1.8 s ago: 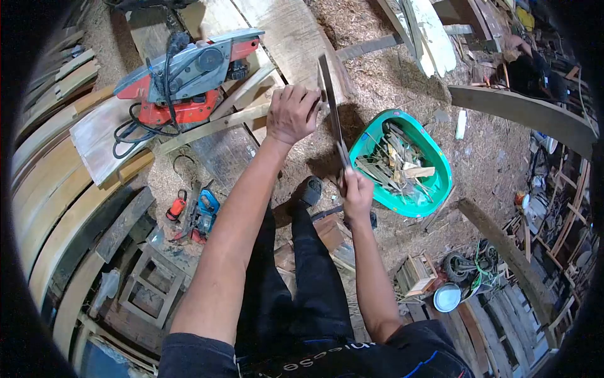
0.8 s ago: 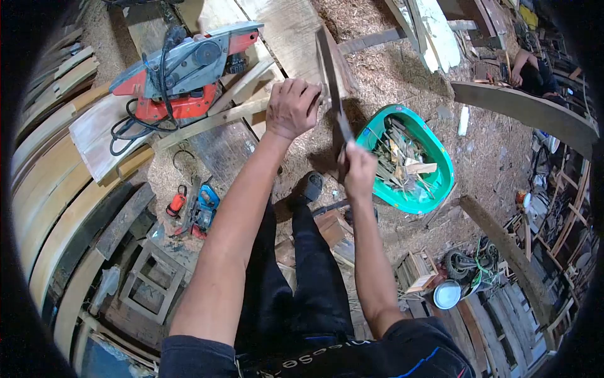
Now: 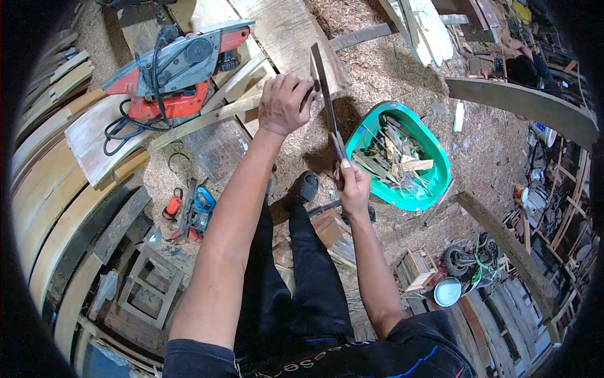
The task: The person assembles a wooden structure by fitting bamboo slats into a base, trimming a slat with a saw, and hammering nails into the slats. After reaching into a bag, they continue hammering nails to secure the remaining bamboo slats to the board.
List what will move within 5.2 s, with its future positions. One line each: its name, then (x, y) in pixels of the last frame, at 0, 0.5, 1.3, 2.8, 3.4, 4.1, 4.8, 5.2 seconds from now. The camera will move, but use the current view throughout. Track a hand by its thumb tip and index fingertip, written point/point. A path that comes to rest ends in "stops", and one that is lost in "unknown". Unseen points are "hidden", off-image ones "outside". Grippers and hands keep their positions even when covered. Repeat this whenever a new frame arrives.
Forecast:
hand saw: (332, 120) (330, 108) (331, 122) (328, 100) (332, 122) (364, 114) (352, 86) (353, 101)
pale bamboo slat: (228, 111) (229, 109) (226, 111) (226, 111) (227, 108) (254, 91) stops
left hand: (311, 94)/(312, 82) (311, 95)/(312, 82) (313, 95)/(313, 84) (310, 90)/(310, 80) (307, 80)/(306, 71) (335, 72)/(332, 61) stops
right hand: (344, 162)/(340, 180) (346, 150)/(341, 170) (341, 161)/(337, 180) (342, 142)/(339, 162) (344, 164)/(343, 182) (359, 164)/(359, 169) (360, 129)/(360, 145) (364, 142)/(361, 157)

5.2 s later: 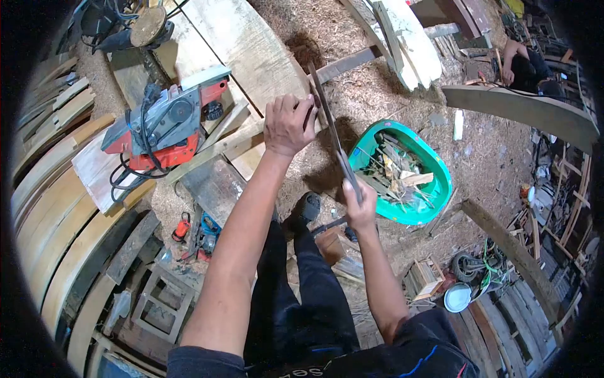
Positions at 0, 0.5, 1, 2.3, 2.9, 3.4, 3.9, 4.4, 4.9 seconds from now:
hand saw: (335, 140) (329, 119) (339, 152) (333, 127) (332, 125) (340, 152) (332, 126) (332, 120) (337, 142)
right hand: (346, 182)/(345, 195) (343, 168)/(344, 182) (351, 192)/(352, 204) (347, 170)/(346, 182) (347, 171)/(348, 186) (353, 195)/(351, 209) (346, 171)/(346, 187) (348, 168)/(350, 185) (350, 173)/(351, 186)

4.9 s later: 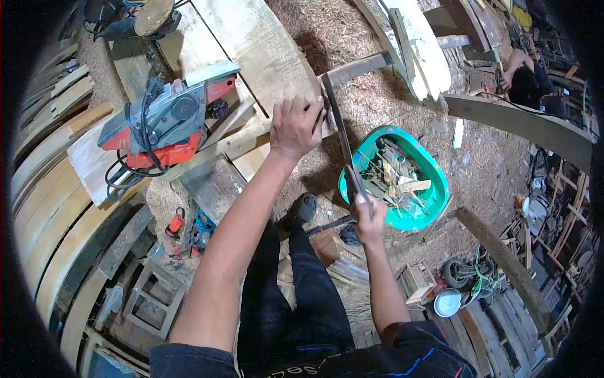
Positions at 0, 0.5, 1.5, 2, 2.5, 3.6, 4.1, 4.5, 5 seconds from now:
hand saw: (345, 149) (340, 128) (345, 153) (341, 123) (344, 151) (344, 130) (349, 156) (340, 120) (346, 148)
right hand: (357, 182)/(357, 195) (352, 177)/(351, 194) (354, 189)/(352, 202) (352, 168)/(349, 186) (354, 195)/(354, 211) (358, 176)/(357, 193) (361, 199)/(358, 213) (352, 165)/(350, 180) (358, 191)/(350, 197)

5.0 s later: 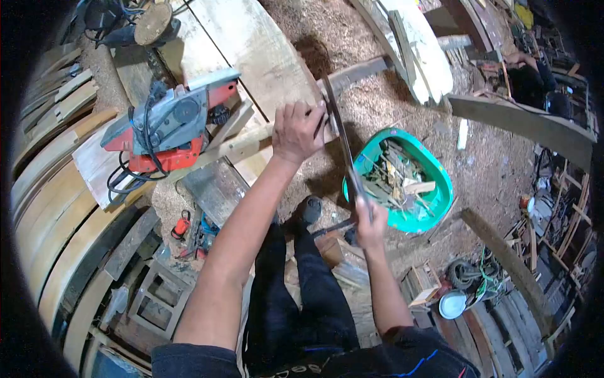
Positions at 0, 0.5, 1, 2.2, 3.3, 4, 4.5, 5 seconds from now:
hand saw: (346, 153) (344, 141) (340, 119) (343, 134) (349, 148) (345, 146) (339, 112) (340, 123)
left hand: (321, 109)/(321, 97) (324, 117)/(323, 105) (324, 118)/(323, 105) (324, 119)/(323, 107) (326, 112)/(321, 104) (325, 111)/(321, 104) (325, 110)/(320, 104) (327, 117)/(323, 111)
right hand: (359, 196)/(351, 202) (357, 192)/(354, 208) (352, 169)/(348, 183) (355, 178)/(354, 195) (359, 194)/(356, 210) (357, 193)/(355, 211) (354, 153)/(354, 173) (348, 170)/(347, 184)

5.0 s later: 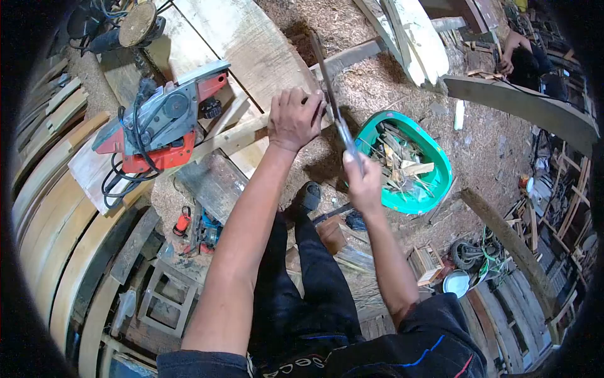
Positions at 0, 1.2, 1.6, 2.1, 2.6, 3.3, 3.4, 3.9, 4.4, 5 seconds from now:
hand saw: (335, 109) (348, 140) (366, 144) (352, 156) (361, 156) (354, 145) (355, 145) (355, 168) (394, 215) hidden
pale bamboo slat: (243, 130) (246, 129) (249, 129) (250, 129) (251, 128) (247, 129) (247, 128) (246, 130) (249, 139) outside
left hand: (322, 103)/(318, 97) (324, 108)/(320, 102) (325, 107)/(322, 100) (326, 104)/(322, 97) (324, 103)/(320, 95) (324, 103)/(319, 96) (325, 103)/(320, 96) (324, 105)/(320, 97) (324, 112)/(322, 102) outside/(381, 369)
right hand: (347, 156)/(346, 170) (367, 173)/(363, 194) (370, 181)/(364, 199) (354, 187)/(350, 204) (385, 179)/(379, 200) (358, 172)/(353, 191) (360, 173)/(355, 191) (358, 198)/(352, 214) (372, 228)/(372, 237) outside

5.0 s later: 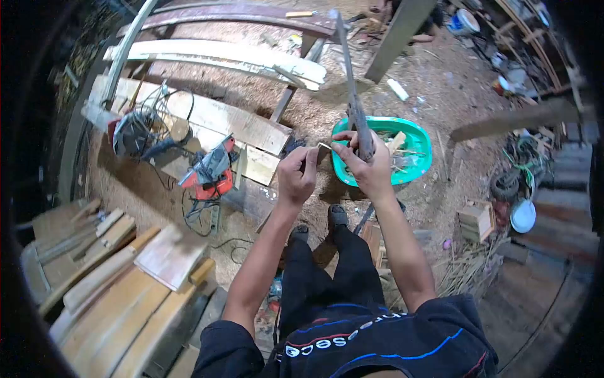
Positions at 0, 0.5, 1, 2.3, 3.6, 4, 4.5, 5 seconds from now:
hand saw: (354, 99) (542, 303) (473, 375) (374, 293) (366, 293) stops
pale bamboo slat: (300, 170) (382, 331) (443, 358) (395, 284) (399, 265) (394, 264) (396, 263) (398, 259)
claw hammer: hidden hidden hidden (385, 290) (366, 273) (407, 268) (403, 271) (405, 266)
left hand: (315, 149)/(316, 154) (404, 298)/(411, 298) (420, 353)/(429, 342) (373, 280)/(377, 278) (388, 262)/(389, 259) (383, 263)/(383, 261) (391, 239)/(389, 232) (389, 247)/(391, 241)
right hand: (338, 146)/(353, 147) (466, 328)/(469, 329) (456, 370)/(458, 370) (365, 285)/(363, 287) (387, 282)/(385, 281) (395, 265)/(396, 267) (395, 264)/(397, 264) (398, 260)/(400, 259)

